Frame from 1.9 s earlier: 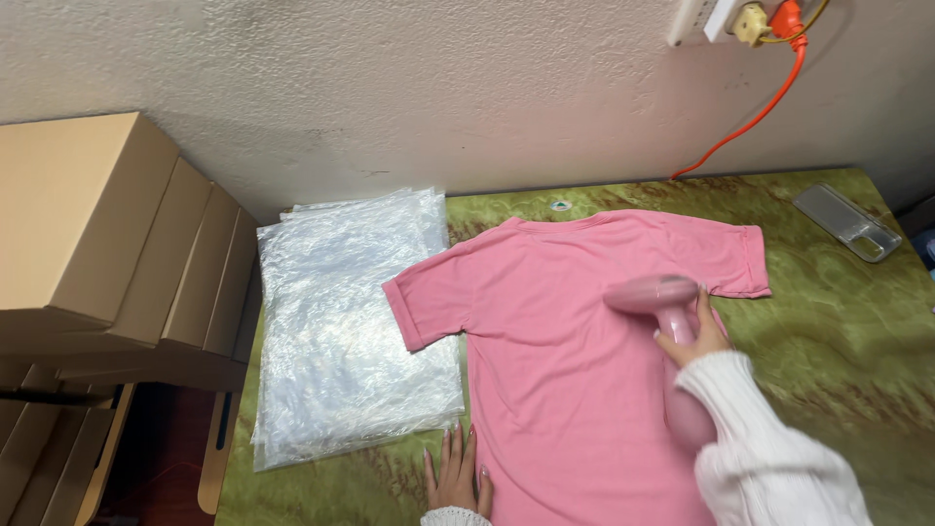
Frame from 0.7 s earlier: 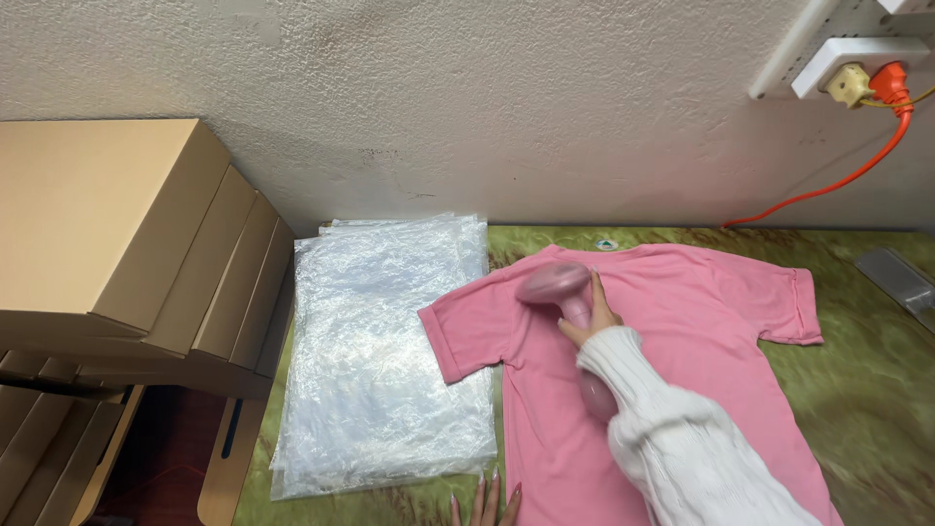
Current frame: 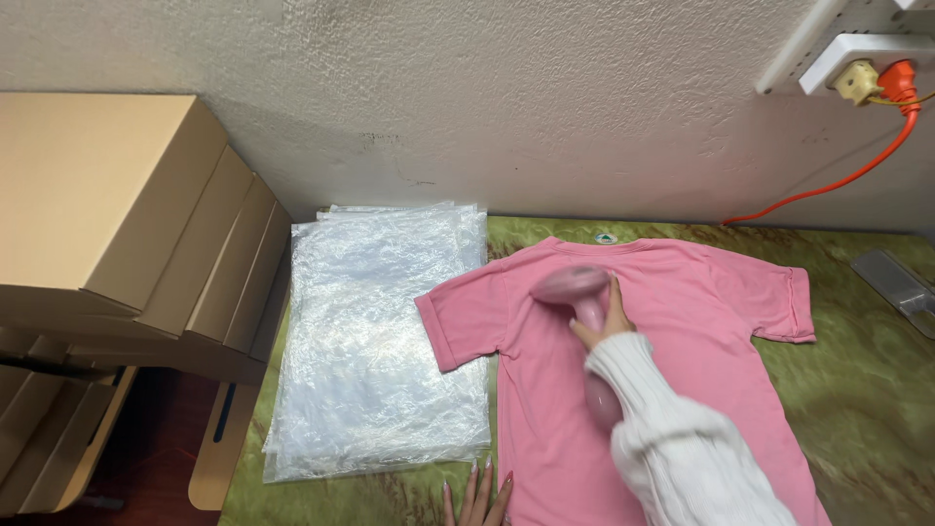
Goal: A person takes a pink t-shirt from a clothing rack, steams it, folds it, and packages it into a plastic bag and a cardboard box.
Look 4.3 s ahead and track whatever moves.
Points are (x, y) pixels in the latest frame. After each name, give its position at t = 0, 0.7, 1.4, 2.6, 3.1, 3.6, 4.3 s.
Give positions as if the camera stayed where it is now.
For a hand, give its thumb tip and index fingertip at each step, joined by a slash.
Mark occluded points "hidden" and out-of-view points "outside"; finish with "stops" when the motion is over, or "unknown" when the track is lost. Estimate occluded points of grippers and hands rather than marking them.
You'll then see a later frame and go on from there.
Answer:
pink handheld garment steamer: (592, 327) (607, 393) (659, 459) (703, 390) outside (756, 427) outside
left hand: (505, 497)/(513, 463) (514, 494)/(513, 462) (498, 499)/(511, 464) (499, 499)/(510, 460) (496, 508)/(505, 464) (492, 514)/(503, 457) (486, 508)/(496, 460)
right hand: (571, 321)/(616, 270) (589, 385)/(629, 328) (641, 471)/(685, 402) (683, 378)/(741, 337) outside/(829, 490) (735, 418)/(799, 375) outside/(843, 503)

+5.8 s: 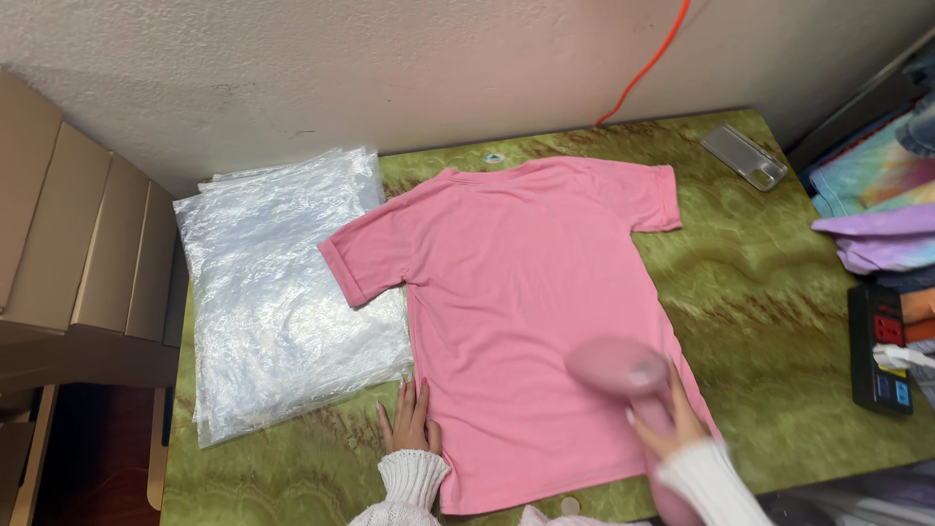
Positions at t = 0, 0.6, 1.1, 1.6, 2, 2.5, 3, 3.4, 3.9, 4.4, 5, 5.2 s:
pink handheld garment steamer: (652, 415) (563, 304) (602, 418) (506, 306) (548, 417) (513, 330) (513, 353) (496, 332) (513, 413) (558, 453) (630, 339) (669, 412)
left hand: (424, 421)/(427, 378) (425, 418)/(428, 376) (431, 418)/(431, 378) (435, 419)/(432, 374) (436, 418)/(434, 376) (440, 402)/(429, 368) (422, 282)/(429, 253) (435, 429)/(425, 385) (425, 484)/(426, 438) (421, 485)/(418, 437) (422, 489)/(415, 437) (410, 465)/(413, 439)
right hand: (630, 410)/(670, 353) (544, 305)/(577, 246) (593, 433)/(607, 357) (490, 310)/(509, 244) (544, 435)/(544, 355) (496, 334)/(515, 267) (503, 368)/(518, 299) (484, 349)/(500, 280) (506, 432)/(508, 356) (558, 475)/(551, 394) (609, 338)/(634, 318) (648, 407)/(662, 407)

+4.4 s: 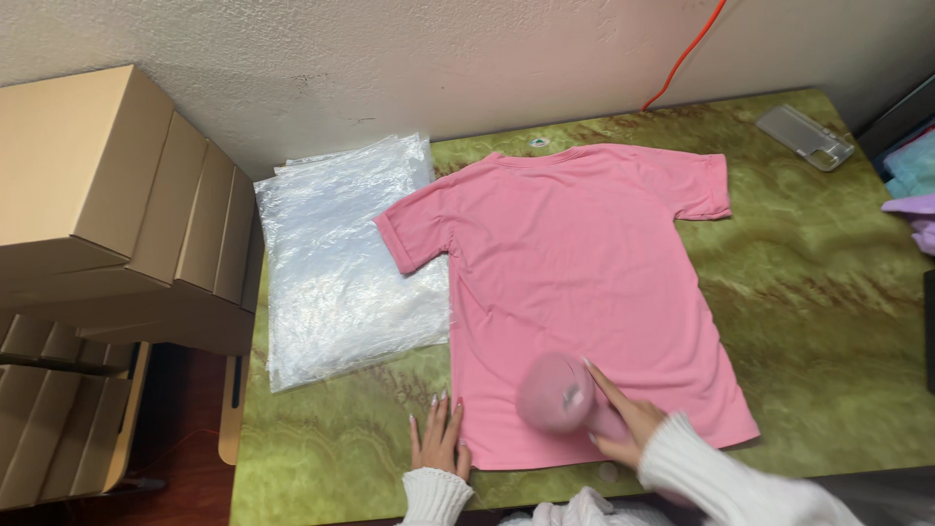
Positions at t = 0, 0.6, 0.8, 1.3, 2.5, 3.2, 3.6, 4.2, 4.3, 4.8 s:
pink handheld garment steamer: (596, 418) (672, 315) (714, 391) (699, 319) (632, 232) (626, 268) (610, 272) (577, 229) (575, 225) (584, 295)
left hand: (462, 442)/(460, 397) (463, 445)/(458, 397) (453, 422)/(456, 399) (457, 364)/(454, 324) (456, 364)/(457, 326) stops
right hand: (595, 439)/(590, 362) (650, 311)/(677, 295) (691, 384)/(706, 387) (677, 311)/(696, 314) (612, 226)/(629, 224) (605, 264)/(621, 259) (592, 268)/(606, 265) (558, 227)/(574, 224) (555, 226)/(574, 222) (566, 295)/(582, 285)

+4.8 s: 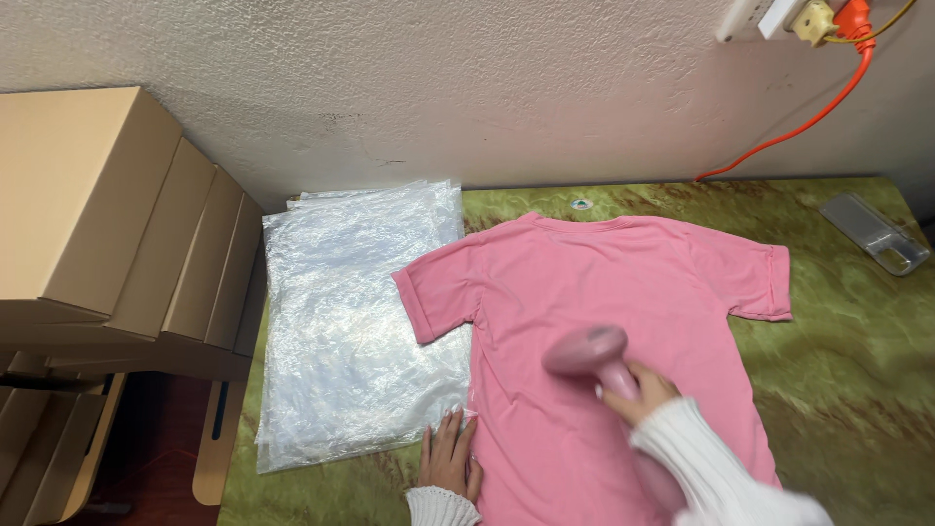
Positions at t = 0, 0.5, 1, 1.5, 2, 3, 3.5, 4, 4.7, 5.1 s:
pink handheld garment steamer: (619, 392) (576, 344) (578, 385) (638, 472) (646, 340) (737, 426) (750, 446) outside (728, 495) outside
left hand: (473, 454)/(477, 413) (473, 454)/(476, 414) (468, 453)/(476, 412) (468, 451)/(474, 412) (471, 454)/(476, 412) (466, 454)/(471, 412) (465, 471)/(476, 423) (475, 512)/(476, 461) outside/(475, 482) outside
right hand: (600, 392)/(616, 377) (556, 343)/(575, 320) (556, 387)/(572, 359) (616, 476)/(629, 453) (622, 333)/(649, 319) (714, 411)/(731, 416) (723, 433)/(748, 433) outside/(768, 522) (706, 488)/(737, 463) outside

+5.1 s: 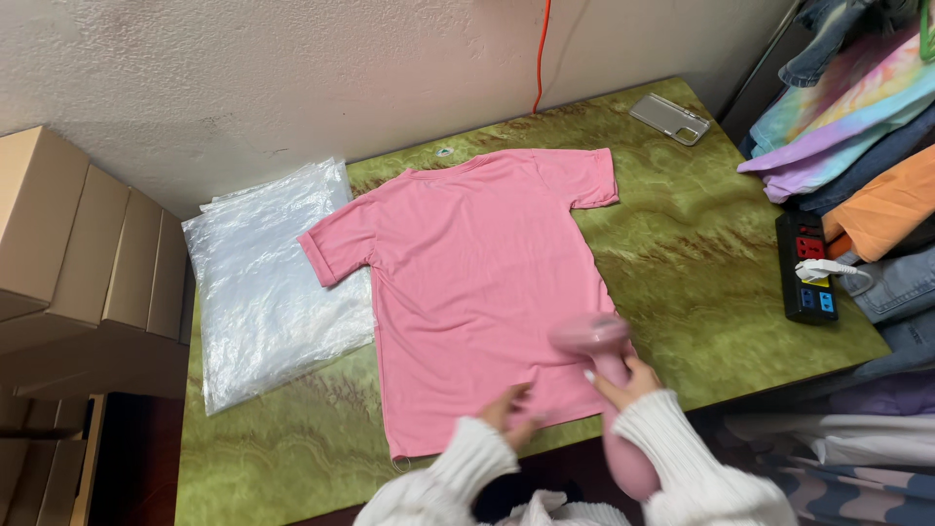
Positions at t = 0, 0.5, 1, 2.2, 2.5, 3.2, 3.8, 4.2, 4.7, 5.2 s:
pink handheld garment steamer: (612, 386) (504, 401) (474, 351) (409, 408) (414, 445) (451, 429) (533, 316) (546, 350) (523, 231) (461, 256)
left hand: (543, 417)/(532, 377) (512, 428)/(503, 408) (480, 370)/(474, 364) (410, 434)/(408, 417) (415, 479)/(413, 462) (445, 460)/(436, 453) (537, 326)/(530, 332) (545, 358)/(545, 368) (525, 240)/(523, 255) (462, 266)/(463, 279)
right hand: (588, 375)/(612, 371) (581, 342)/(592, 309) (610, 352)/(620, 309) (613, 353)/(620, 310) (614, 355)/(621, 311) (616, 357)/(621, 315) (615, 360)/(621, 317) (616, 361)/(622, 319) stops

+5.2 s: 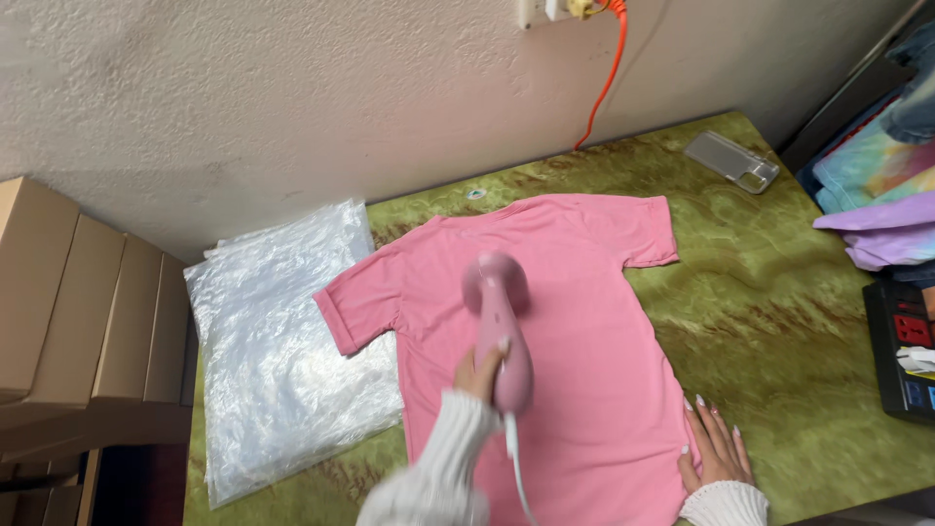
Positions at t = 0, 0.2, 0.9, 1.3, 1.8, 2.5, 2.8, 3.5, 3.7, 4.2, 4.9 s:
pink handheld garment steamer: (500, 327) (470, 277) (467, 339) (454, 339) (381, 297) (370, 313) (380, 356) (390, 365) (400, 359) (456, 346) (620, 287)
left hand: (503, 344)/(501, 353) (472, 289)/(474, 301) (472, 353)/(467, 349) (462, 355)/(458, 349) (390, 309)/(394, 322) (376, 324)/(384, 330) (383, 370)/(391, 370) (394, 384)/(399, 381) (402, 377)/(408, 378) (462, 362)/(450, 365) (626, 301)/(617, 305)
right hand: (683, 451)/(686, 400) (684, 451)/(687, 398) (689, 458)/(687, 400) (689, 457)/(687, 399) (685, 434)/(686, 392) (690, 457)/(686, 399) (690, 450)/(689, 397) (685, 403)/(685, 366) (653, 380)/(651, 338) (646, 377)/(639, 336) (640, 383)/(639, 341)

